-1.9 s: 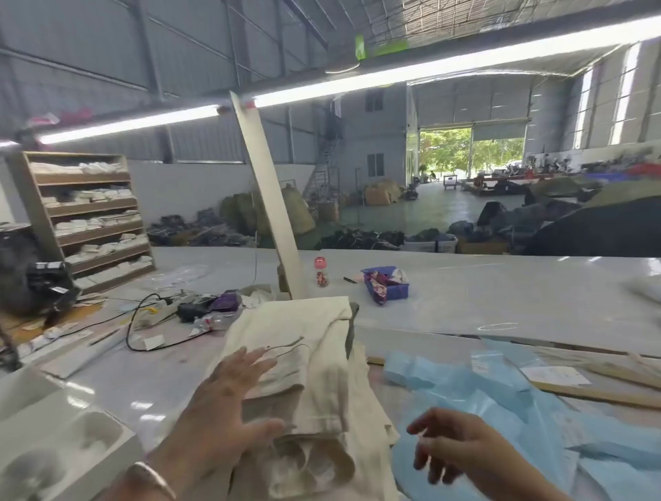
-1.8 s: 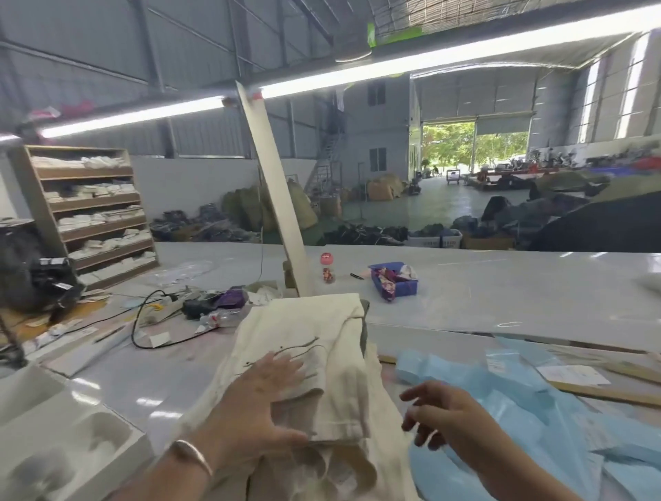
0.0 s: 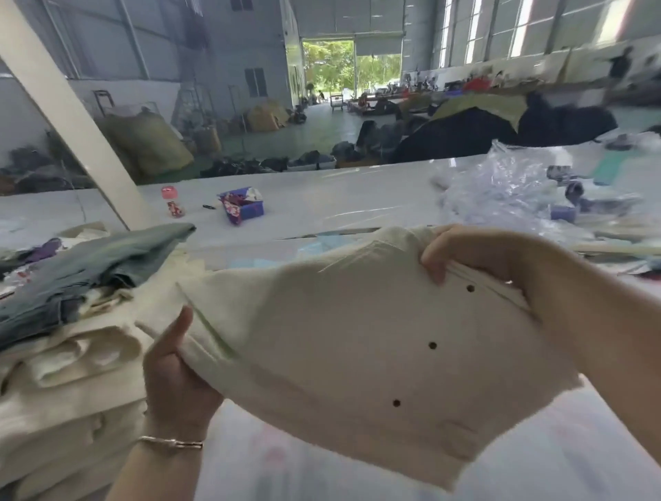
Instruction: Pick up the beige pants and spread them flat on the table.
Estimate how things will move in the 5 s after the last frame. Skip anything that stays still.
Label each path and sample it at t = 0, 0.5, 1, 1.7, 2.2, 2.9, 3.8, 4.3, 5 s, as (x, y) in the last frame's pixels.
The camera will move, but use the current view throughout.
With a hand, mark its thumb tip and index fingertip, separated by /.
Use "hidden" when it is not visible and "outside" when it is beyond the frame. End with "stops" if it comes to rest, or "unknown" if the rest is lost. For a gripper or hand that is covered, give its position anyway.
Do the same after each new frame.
beige pants: hidden (435, 437) (433, 441) (425, 468) (405, 463) (392, 473) (335, 389) stops
blue label backing strip: (296, 299) (296, 299) (296, 299) (296, 299) (296, 299) (296, 299) (296, 299) (296, 299) (285, 312)

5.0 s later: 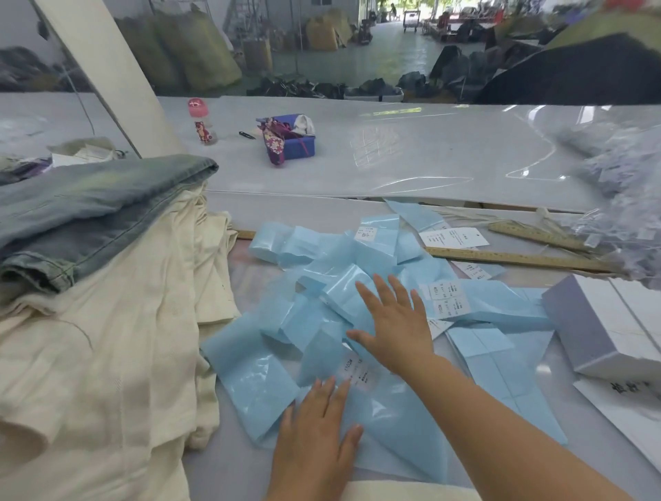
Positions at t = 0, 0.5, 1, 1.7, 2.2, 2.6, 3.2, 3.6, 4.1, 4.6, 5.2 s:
blue label backing strip: (336, 336) (323, 336) (322, 339) (329, 343) (349, 346) (358, 354) (360, 361) (347, 349) (351, 345) stops
small white sticker label: hidden hidden hidden (368, 321) (405, 356) (409, 362) (413, 369) (503, 394) outside outside outside
white printed hang tag: hidden hidden hidden hidden hidden hidden hidden hidden hidden outside (641, 435)
left hand: (357, 411)/(343, 362) (277, 377)/(271, 334) (323, 358)/(312, 341) (327, 336)/(330, 329) (348, 331)/(336, 325) (366, 338)/(370, 314) (382, 342)/(389, 326) (347, 324)/(336, 304) outside outside outside
right hand: (349, 324)/(361, 276) (372, 319)/(355, 276) (372, 302)/(377, 289) (375, 332)/(362, 293) (396, 341)/(391, 311) (413, 372)/(410, 328) (421, 348)/(421, 336) (565, 373)/(531, 319) outside outside (644, 472)/outside

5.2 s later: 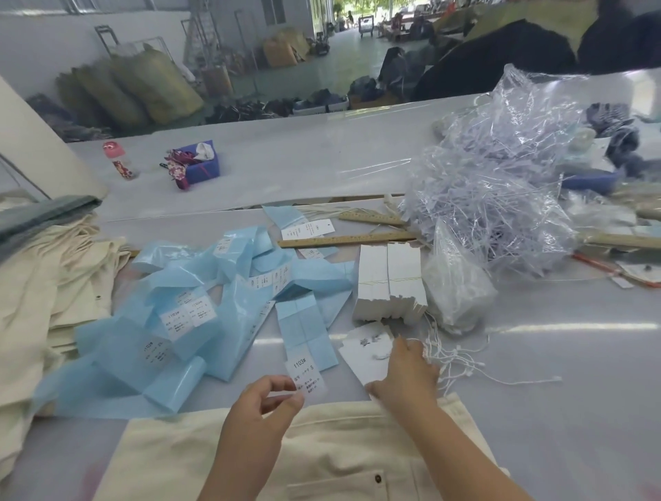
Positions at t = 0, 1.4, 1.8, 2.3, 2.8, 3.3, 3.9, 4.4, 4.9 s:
small white sticker label: (305, 375) (285, 371) (218, 328) (136, 402) (95, 410) outside outside outside outside
white printed hang tag: (372, 353) (383, 307) (317, 430) outside outside outside outside outside outside
left hand: (301, 398)/(302, 395) (275, 400)/(278, 383) (302, 421)/(228, 336) outside/(159, 421) outside/(97, 437) outside outside outside/(116, 453) outside
right hand: (366, 378)/(396, 342) (400, 321)/(408, 292) (302, 493)/(314, 424) outside/(289, 494) outside outside outside outside outside

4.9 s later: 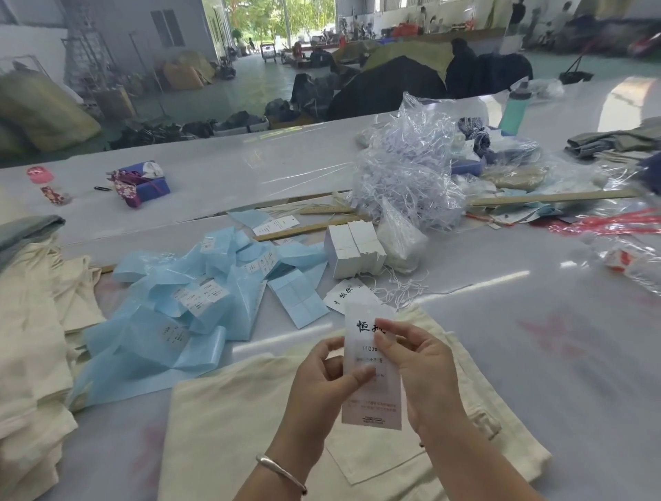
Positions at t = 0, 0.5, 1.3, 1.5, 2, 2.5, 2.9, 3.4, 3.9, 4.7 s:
small white sticker label: (373, 367) (370, 350) (382, 334) (385, 343) (348, 402) hidden hidden hidden (548, 298) (546, 373)
white printed hang tag: (372, 366) (392, 318) (402, 300) (399, 312) (334, 399) (344, 455) (439, 408) (526, 363) (592, 300) (590, 365)
white tag string: hidden hidden (420, 273) (413, 293) (356, 333) (352, 358) (428, 352) (524, 330) (480, 392) (467, 406)
left hand: (378, 372)/(361, 337) (371, 318)/(370, 338) (379, 304)/(395, 312) (382, 318)/(388, 315) (343, 344)/(353, 335) (333, 359)/(361, 365) (426, 346)/(426, 335) (474, 329)/(480, 322) (481, 420)/(469, 422) (449, 405)/(457, 409)
right hand: (371, 335)/(373, 323) (452, 307)/(453, 305) (425, 278)/(431, 276) (416, 297)/(424, 294) (357, 336)/(362, 346) (357, 361)/(354, 359) (457, 357)/(452, 316) (547, 294)/(545, 299) (478, 389)/(477, 387) (469, 415)/(469, 420)

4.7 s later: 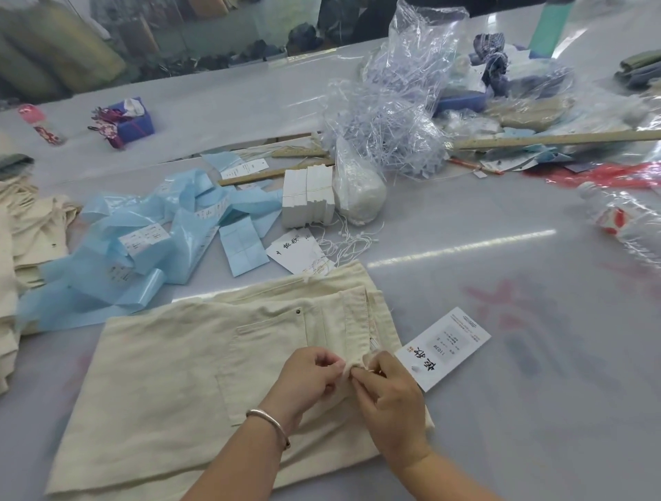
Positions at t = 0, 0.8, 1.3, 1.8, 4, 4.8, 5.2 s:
beige pants: (238, 387) (238, 387) (238, 387) (238, 387) (182, 376) outside (642, 304)
white tag string: (356, 368) (383, 371) (384, 348) (383, 353) hidden hidden hidden
left hand: (342, 364)/(344, 370) (373, 355)/(375, 346) (385, 349)/(387, 353) (384, 356)/(383, 361) (19, 287)/(66, 276) (553, 156)/(551, 138) (543, 338)/(547, 330)
right hand: (353, 377)/(352, 381) (409, 356)/(408, 362) (389, 349)/(386, 345) (391, 357)/(384, 347) (311, 340)/(334, 300) outside (655, 388)/(649, 357)

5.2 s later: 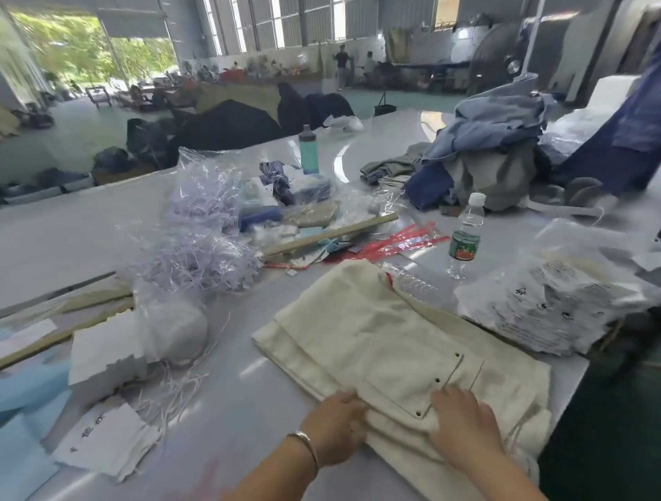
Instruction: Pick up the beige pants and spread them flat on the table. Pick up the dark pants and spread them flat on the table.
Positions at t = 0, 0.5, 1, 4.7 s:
beige pants: (403, 362) (331, 351) stops
left hand: (364, 416)/(368, 404) (66, 487)/(79, 464) unknown
right hand: (438, 422)/(430, 394) (183, 436)/(176, 427) outside (256, 481)/(267, 457)

